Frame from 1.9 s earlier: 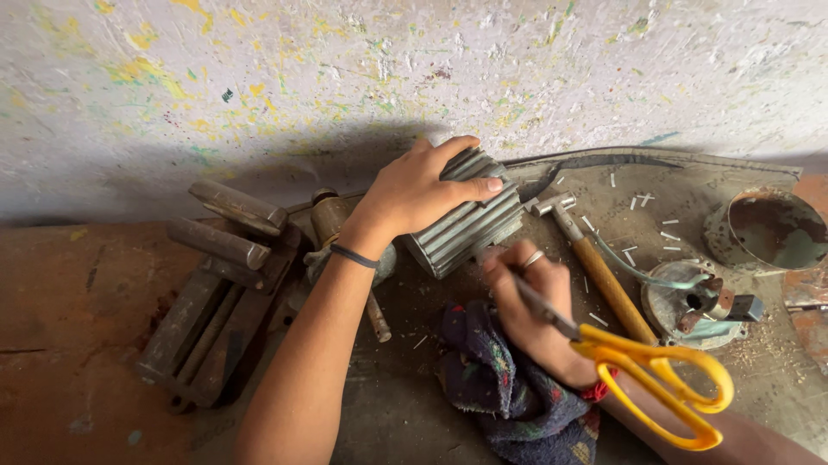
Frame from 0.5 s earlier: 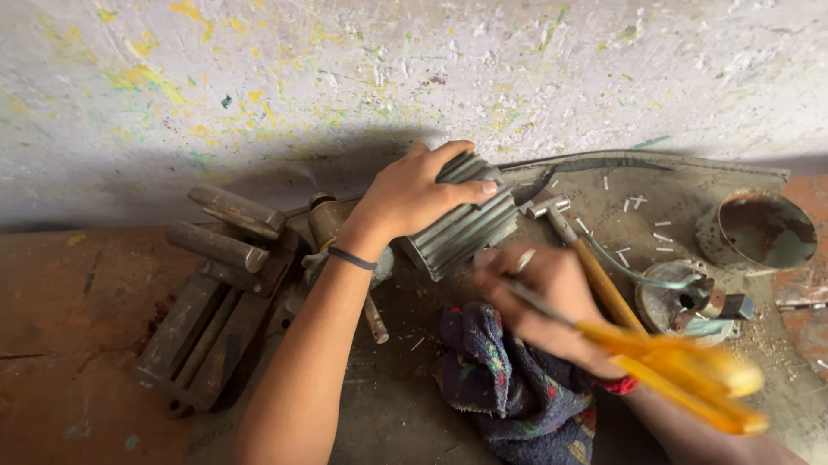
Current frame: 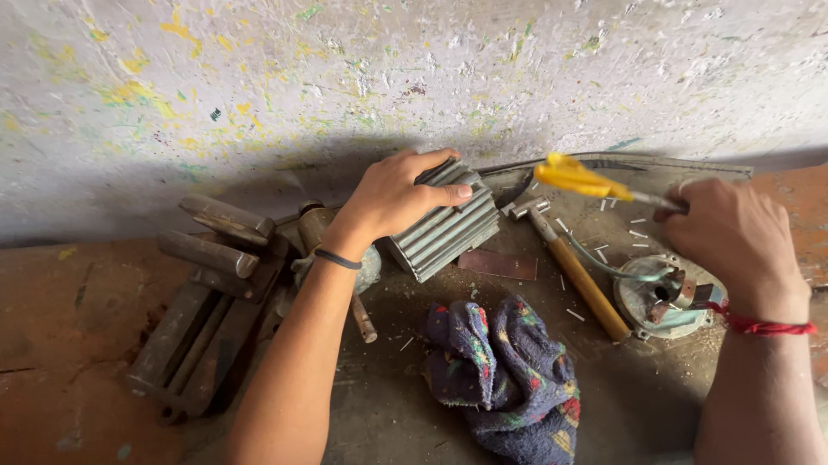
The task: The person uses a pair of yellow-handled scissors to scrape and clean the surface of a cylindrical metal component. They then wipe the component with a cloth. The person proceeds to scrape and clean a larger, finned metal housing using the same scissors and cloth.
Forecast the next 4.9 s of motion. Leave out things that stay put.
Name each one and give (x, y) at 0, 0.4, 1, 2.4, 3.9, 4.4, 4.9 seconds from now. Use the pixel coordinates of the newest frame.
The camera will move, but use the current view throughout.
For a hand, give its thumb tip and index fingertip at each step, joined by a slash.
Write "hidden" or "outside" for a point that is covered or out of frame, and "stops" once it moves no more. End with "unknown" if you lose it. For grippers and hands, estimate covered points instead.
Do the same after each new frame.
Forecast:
yellow-handled scissors: (618, 192) (573, 229) stops
dark blue patterned cloth: (505, 377) (505, 377) (506, 337) (482, 344) (482, 341) (466, 364) (459, 359)
right hand: (666, 218)/(670, 216) (529, 306)/(526, 295) (492, 249)/(509, 222) (502, 238)/(509, 242) (509, 234)/(518, 236) (442, 302)/(436, 279) (453, 292)/(441, 269)

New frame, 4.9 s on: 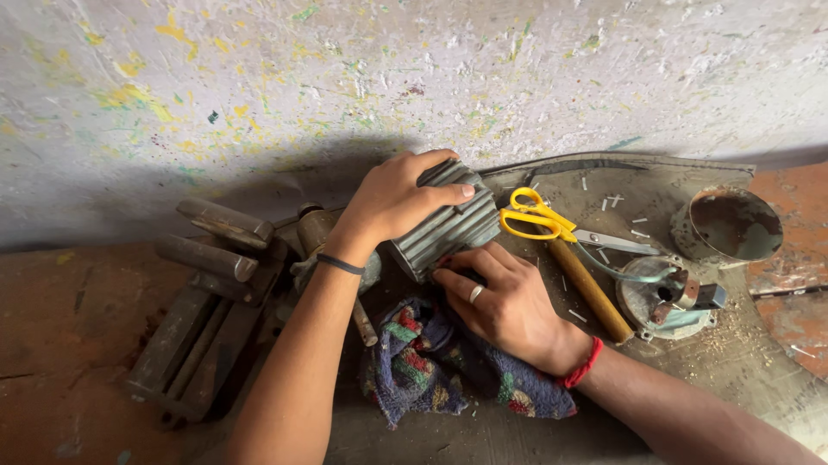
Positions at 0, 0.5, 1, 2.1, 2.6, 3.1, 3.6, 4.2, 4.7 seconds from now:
dark blue patterned cloth: (455, 363) (457, 366) (458, 363) (463, 360) (471, 340) (444, 381) (460, 361) (472, 347) (467, 351)
right hand: (449, 295)/(437, 272) (449, 299)/(435, 272) (450, 295)/(438, 272) (455, 293)/(444, 271) (504, 238)/(503, 219) (417, 321)/(401, 296) (455, 280)/(445, 268) (478, 258)/(477, 243) (464, 277)/(468, 247)

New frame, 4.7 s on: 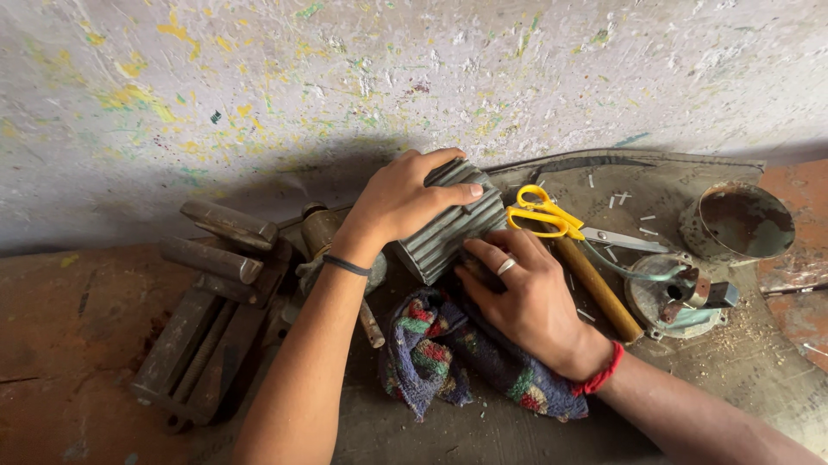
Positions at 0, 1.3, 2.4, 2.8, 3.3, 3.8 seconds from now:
dark blue patterned cloth: (472, 351) (464, 358) (483, 331) (477, 339) (483, 328) (482, 329)
right hand: (469, 276)/(472, 246) (451, 299)/(444, 281) (503, 234)/(509, 214) (479, 259)/(477, 234) (513, 223)/(513, 213) (557, 235)/(544, 214)

